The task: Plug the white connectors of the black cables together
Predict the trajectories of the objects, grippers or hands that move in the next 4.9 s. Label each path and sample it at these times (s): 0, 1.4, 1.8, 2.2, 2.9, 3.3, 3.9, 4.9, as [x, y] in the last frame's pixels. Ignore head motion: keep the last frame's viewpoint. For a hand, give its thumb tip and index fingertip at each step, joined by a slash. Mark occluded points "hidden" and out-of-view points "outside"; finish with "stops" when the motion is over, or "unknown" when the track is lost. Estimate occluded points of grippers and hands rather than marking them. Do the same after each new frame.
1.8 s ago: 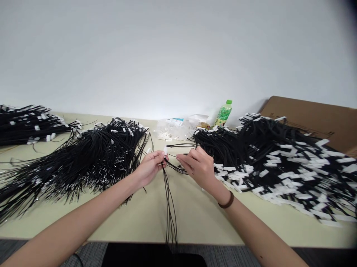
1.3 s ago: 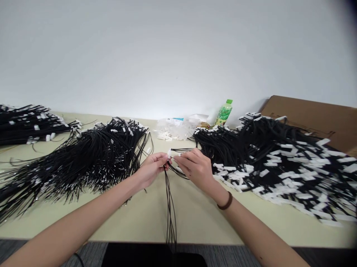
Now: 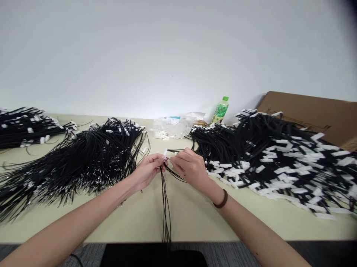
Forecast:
left hand: [168, 159]/[166, 162] [166, 155]/[166, 159] [165, 156]/[166, 159] [163, 154]/[163, 157] [161, 152]/[162, 155] [161, 152]/[161, 155] [162, 152]/[161, 155] [164, 153]/[164, 157]
right hand: [174, 161]/[172, 165] [164, 171]/[160, 171] [163, 172]/[160, 171] [183, 145]/[181, 147] [176, 155]/[176, 158] [175, 156]/[176, 159] [175, 156]/[176, 159] [173, 158]/[173, 160]

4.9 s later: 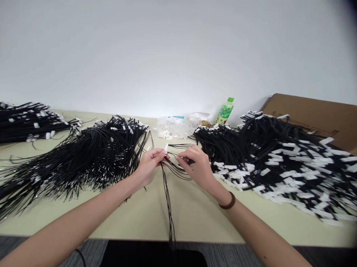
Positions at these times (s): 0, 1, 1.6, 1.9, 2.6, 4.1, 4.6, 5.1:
right hand: [178, 156]/[178, 159] [169, 168]/[167, 168] [168, 167]/[164, 167] [177, 159]/[171, 157] [187, 151]/[184, 150] [177, 159]/[178, 161] stops

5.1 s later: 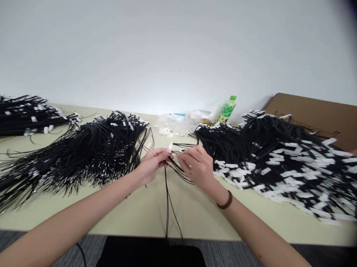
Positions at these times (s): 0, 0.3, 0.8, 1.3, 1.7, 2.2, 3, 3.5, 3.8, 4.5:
left hand: [173, 150]/[173, 156] [174, 150]/[173, 157] [174, 152]/[173, 157] [174, 153]/[174, 158] [173, 151]/[172, 155] [170, 152]/[170, 155] [169, 149]/[168, 154] [167, 146]/[168, 151] stops
right hand: [180, 156]/[181, 160] [180, 157]/[181, 162] [180, 157]/[180, 162] [180, 158]/[178, 162] [175, 161]/[173, 158] [169, 169]/[165, 169] [208, 135]/[206, 132] [183, 153]/[184, 157] stops

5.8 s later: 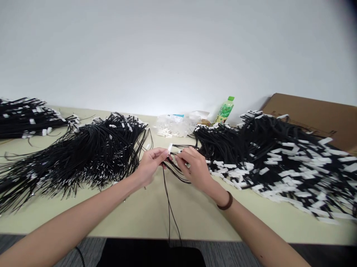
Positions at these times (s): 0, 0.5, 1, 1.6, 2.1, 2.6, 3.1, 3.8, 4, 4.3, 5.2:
left hand: [172, 152]/[172, 157] [165, 147]/[166, 151] [167, 148]/[166, 151] [167, 147]/[167, 152] [165, 147]/[166, 152] [165, 147]/[166, 152] [166, 148]/[166, 153] [165, 147]/[166, 152] [165, 148]/[166, 152] [166, 147]/[166, 152] [168, 149]/[168, 154]
right hand: [177, 157]/[179, 163] [175, 161]/[170, 158] [168, 169]/[163, 169] [165, 172]/[161, 170] [174, 161]/[167, 160] [213, 131]/[208, 136] [211, 134]/[208, 126] [182, 154]/[181, 155] [180, 155]/[180, 156] [180, 155]/[179, 156] [176, 159]/[172, 159]

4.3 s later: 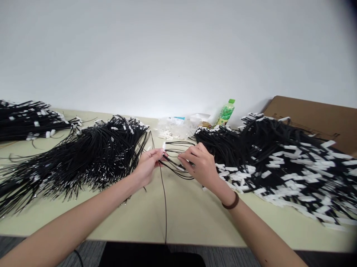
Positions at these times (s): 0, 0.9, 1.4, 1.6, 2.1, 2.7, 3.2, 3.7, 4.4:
right hand: [181, 158]/[180, 159] [177, 162]/[173, 162] [176, 162]/[174, 163] [176, 163]/[174, 162] [177, 162]/[174, 162] stops

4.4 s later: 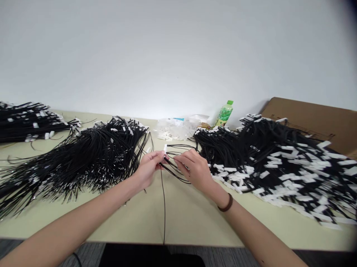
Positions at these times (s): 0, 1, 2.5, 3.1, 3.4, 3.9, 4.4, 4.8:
right hand: [177, 161]/[174, 161] [175, 163]/[173, 163] [175, 164]/[173, 165] [174, 164]/[172, 165] [176, 163]/[174, 163] [197, 149]/[193, 145] [221, 137]/[217, 134] [232, 134]/[228, 129]

